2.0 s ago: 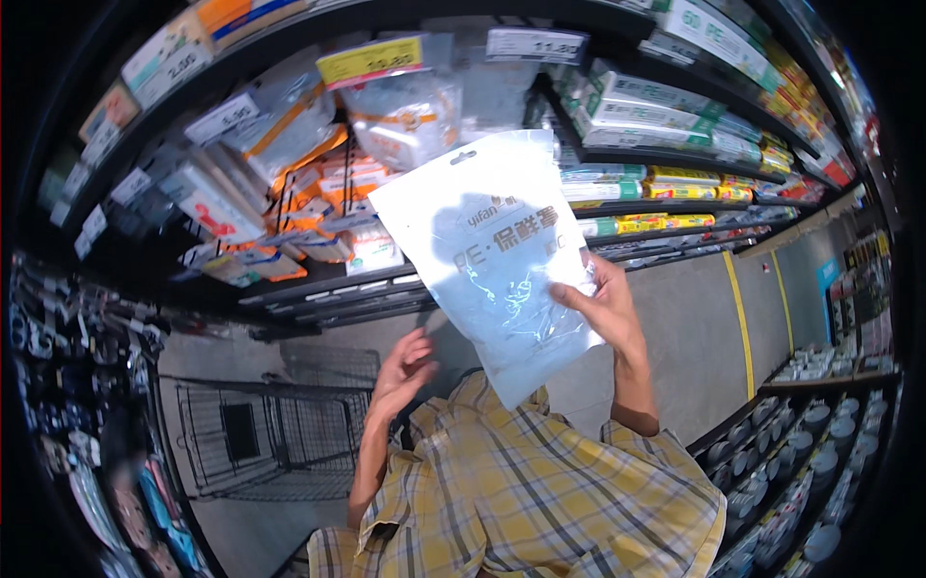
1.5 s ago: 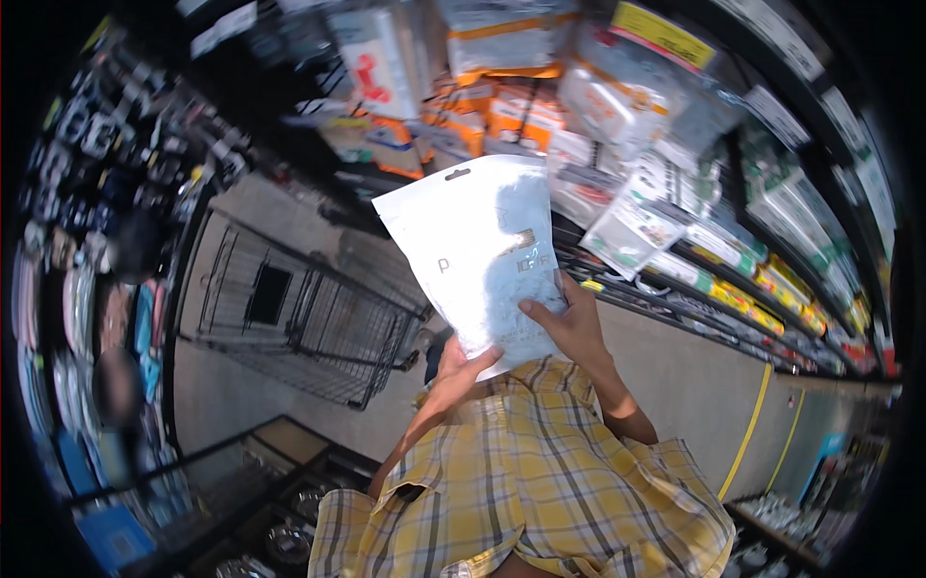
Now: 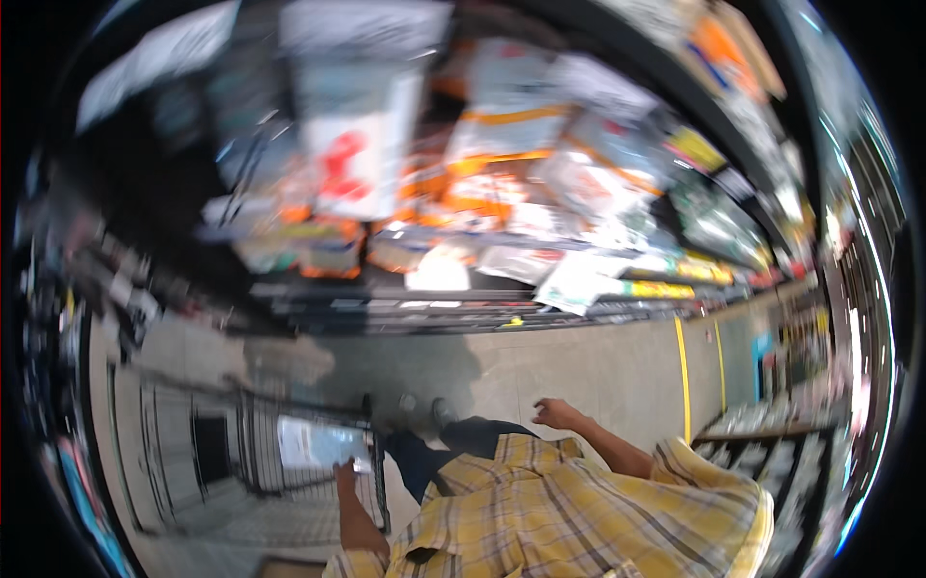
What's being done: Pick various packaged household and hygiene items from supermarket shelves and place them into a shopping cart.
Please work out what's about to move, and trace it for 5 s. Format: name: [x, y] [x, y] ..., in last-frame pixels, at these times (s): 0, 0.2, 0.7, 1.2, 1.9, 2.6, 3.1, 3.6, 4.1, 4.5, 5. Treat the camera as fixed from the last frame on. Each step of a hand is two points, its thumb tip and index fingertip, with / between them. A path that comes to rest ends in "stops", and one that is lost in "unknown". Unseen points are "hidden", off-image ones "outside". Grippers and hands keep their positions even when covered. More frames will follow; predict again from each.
large orange-striped food cover bag: [600, 188] [600, 188] [600, 188] [604, 165] [607, 161] [612, 160] [629, 180] [640, 188] [658, 218] [655, 254] [610, 319]
left hand: [360, 468]/[349, 452] [332, 450]/[321, 445] [346, 466]/[333, 464] [357, 491]/[342, 491] [360, 489]/[349, 487] [364, 497]/[374, 492] [373, 489]/[360, 489] [372, 490]/[360, 487] [376, 487]/[361, 485] [383, 464]/[370, 459] [539, 404]/[506, 369]
right hand: [535, 421]/[539, 407] [524, 386]/[525, 374] [632, 214]/[648, 196] [592, 175]/[628, 156] [607, 172]/[622, 158] [613, 185]/[623, 159] [635, 199]/[632, 159] [652, 193]/[638, 158] [666, 204]/[653, 177] [661, 249]/[647, 229] [622, 303]/[607, 285]

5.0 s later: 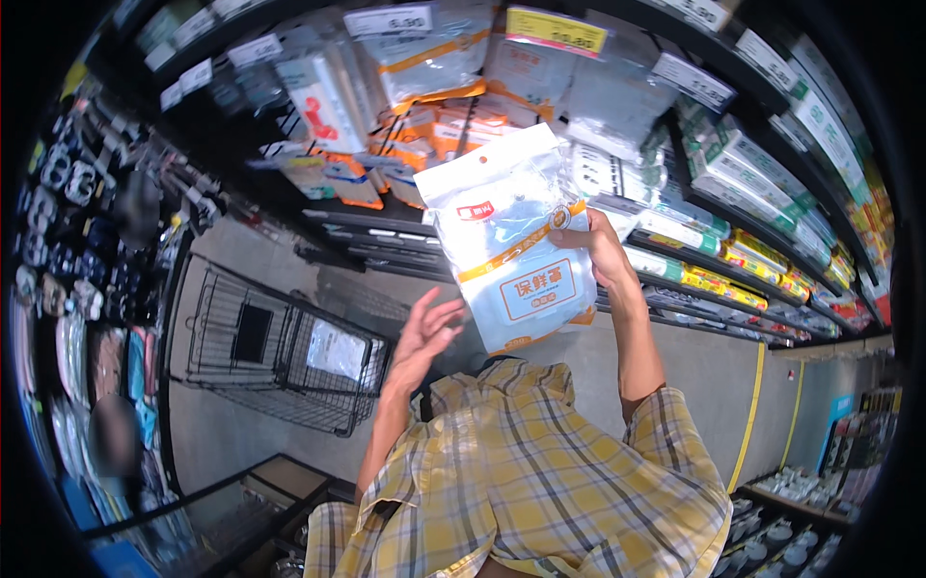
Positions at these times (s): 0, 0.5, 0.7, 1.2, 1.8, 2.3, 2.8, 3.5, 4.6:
large orange-striped food cover bag: [514, 246] [412, 312] [370, 348] [325, 373] [322, 384] [311, 371] [307, 373] stops
small orange-striped food cover bag: [431, 58] [431, 58] [431, 58] [431, 58] [431, 58] [431, 58] [431, 58] [428, 67] [417, 106]
left hand: [451, 331]/[438, 291] [408, 368]/[396, 348] [359, 388]/[360, 378] [306, 379]/[313, 381] [322, 391]/[320, 393] [326, 373]/[321, 372] [339, 378]/[331, 374] [354, 399]/[345, 397] [357, 383]/[349, 381]
right hand: [555, 239]/[547, 220] [413, 290]/[414, 278] [382, 327]/[384, 308] [427, 348]/[431, 333] [496, 377]/[507, 366] [465, 318]/[477, 302] [491, 143]/[501, 117] [443, 84]/[466, 85] [451, 111]/[449, 100]

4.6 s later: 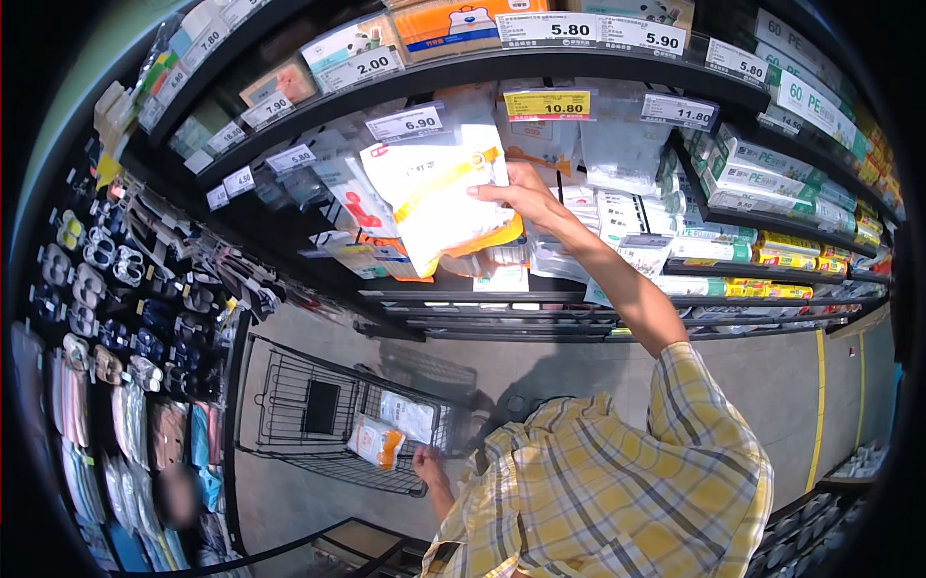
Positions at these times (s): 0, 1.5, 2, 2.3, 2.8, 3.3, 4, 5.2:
small orange-striped food cover bag: [444, 197] [401, 381] [347, 434] [343, 424] [344, 404] stops
left hand: [429, 448]/[421, 446] [452, 412]/[447, 404] [399, 461]/[400, 461] [392, 443]/[392, 445] [387, 422]/[390, 426] [413, 437]/[410, 434] [407, 467]/[404, 462] [422, 464]/[420, 462]
right hand: [474, 195]/[471, 183] [469, 374]/[469, 360] [514, 394]/[513, 379] [568, 399]/[572, 388] [600, 431]/[606, 422] [547, 410]/[557, 397] [421, 240]/[423, 224] [366, 179]/[376, 158]

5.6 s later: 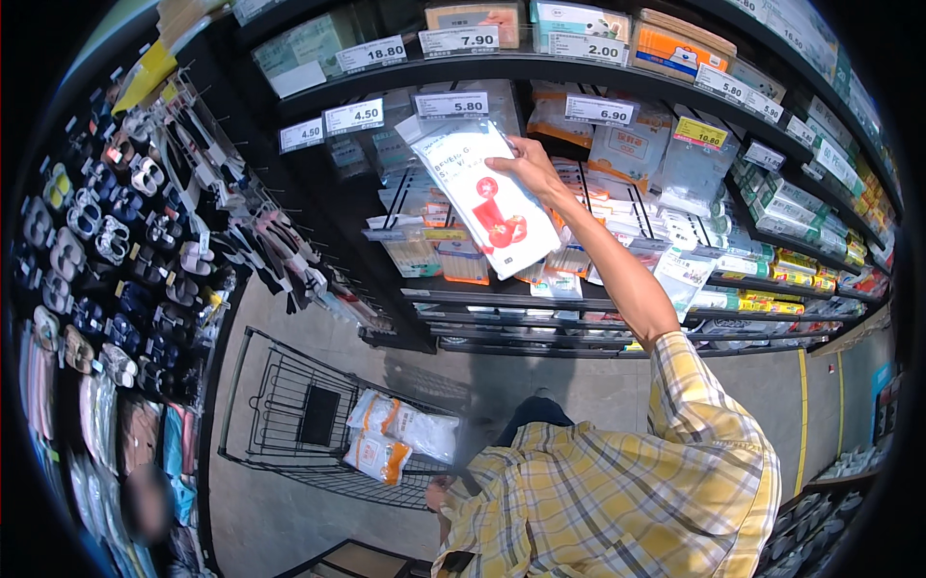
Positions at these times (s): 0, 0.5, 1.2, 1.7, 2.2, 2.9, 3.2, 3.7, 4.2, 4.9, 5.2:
beverage straw pack: [485, 198] [481, 287] [397, 426] [394, 434] [412, 435] [409, 425] stops
clear packet with teal label: [394, 144] [394, 144] [394, 144] [394, 144] [394, 144] [394, 144] [394, 144] [391, 148] [378, 164] [398, 237] [405, 340]
left hand: [452, 478]/[444, 479] [446, 458]/[436, 450] [432, 452]/[428, 446] [416, 446]/[412, 449] [422, 443]/[416, 448] [424, 480]/[416, 477] [430, 497]/[421, 493] [424, 495]/[414, 492] [425, 489]/[417, 487] [419, 463]/[412, 460] [420, 424]/[414, 413]
right hand: [489, 165]/[493, 156] [489, 265]/[490, 252] [484, 390]/[478, 373] [642, 410]/[645, 399] [663, 442]/[669, 433] [452, 210]/[447, 190] [396, 160]/[421, 137] [391, 155]/[411, 143] [387, 163]/[402, 165] [409, 242]/[425, 244] [419, 344]/[432, 343]

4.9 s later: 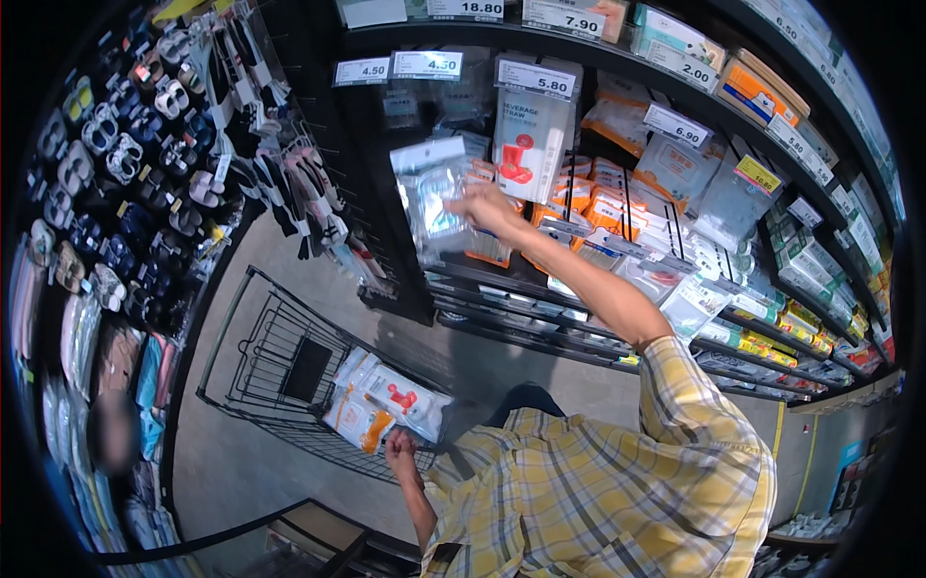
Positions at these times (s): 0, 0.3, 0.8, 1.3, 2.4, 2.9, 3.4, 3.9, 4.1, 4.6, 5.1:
clear packet with teal label: [438, 199] [421, 307] [408, 380] [392, 444] [408, 438] stops
narrow clear packet with teal label: [401, 104] [401, 104] [401, 104] [401, 104] [401, 104] [401, 104] [391, 116] [393, 114] [403, 114] [398, 116] [398, 135]
left hand: [403, 435]/[396, 431] [417, 396]/[411, 384] [423, 407]/[416, 397] [406, 455]/[400, 453] [410, 441]/[402, 440] [401, 474]/[392, 471] [403, 479]/[395, 477] [408, 428]/[398, 422] [422, 435]/[413, 429] [412, 454]/[403, 449] [415, 440]/[408, 434]
right hand: [447, 207]/[463, 213] [434, 314]/[447, 316] [444, 377]/[442, 367] [604, 395]/[606, 389] [571, 362]/[569, 355] [407, 127]/[424, 112] [398, 125]/[407, 124] [402, 113]/[409, 115] [411, 119]/[422, 122] [408, 126]/[416, 121] [415, 152]/[421, 157]

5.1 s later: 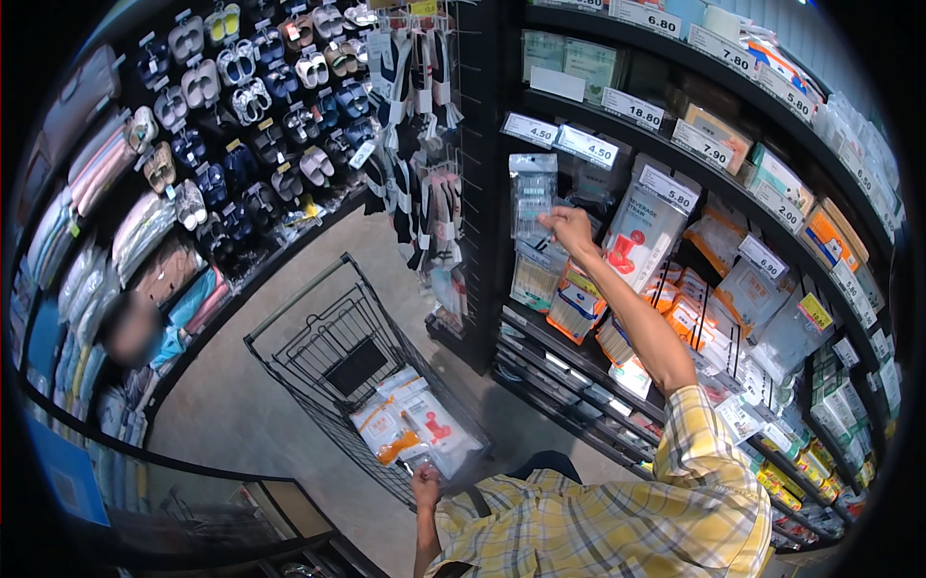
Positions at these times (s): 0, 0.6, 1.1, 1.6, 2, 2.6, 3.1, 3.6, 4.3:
narrow clear packet with teal label: [532, 197] [486, 336] [447, 423] [414, 470] [426, 472] [431, 465] [417, 474] [448, 454] [532, 340]
left hand: [434, 471]/[429, 463] [471, 409]/[465, 396] [451, 445]/[452, 443] [412, 484]/[409, 480] [431, 486]/[425, 482] [447, 478]/[424, 479] [419, 480]/[409, 480] [442, 464]/[442, 461] [488, 410]/[484, 397]
right hand: [541, 216]/[543, 222] [504, 356]/[502, 357] [518, 433]/[513, 421] [633, 507]/[634, 504] [658, 562]/[657, 560] outside/[679, 577] [641, 545]/[642, 545] [584, 458]/[584, 448] [543, 325]/[542, 322]

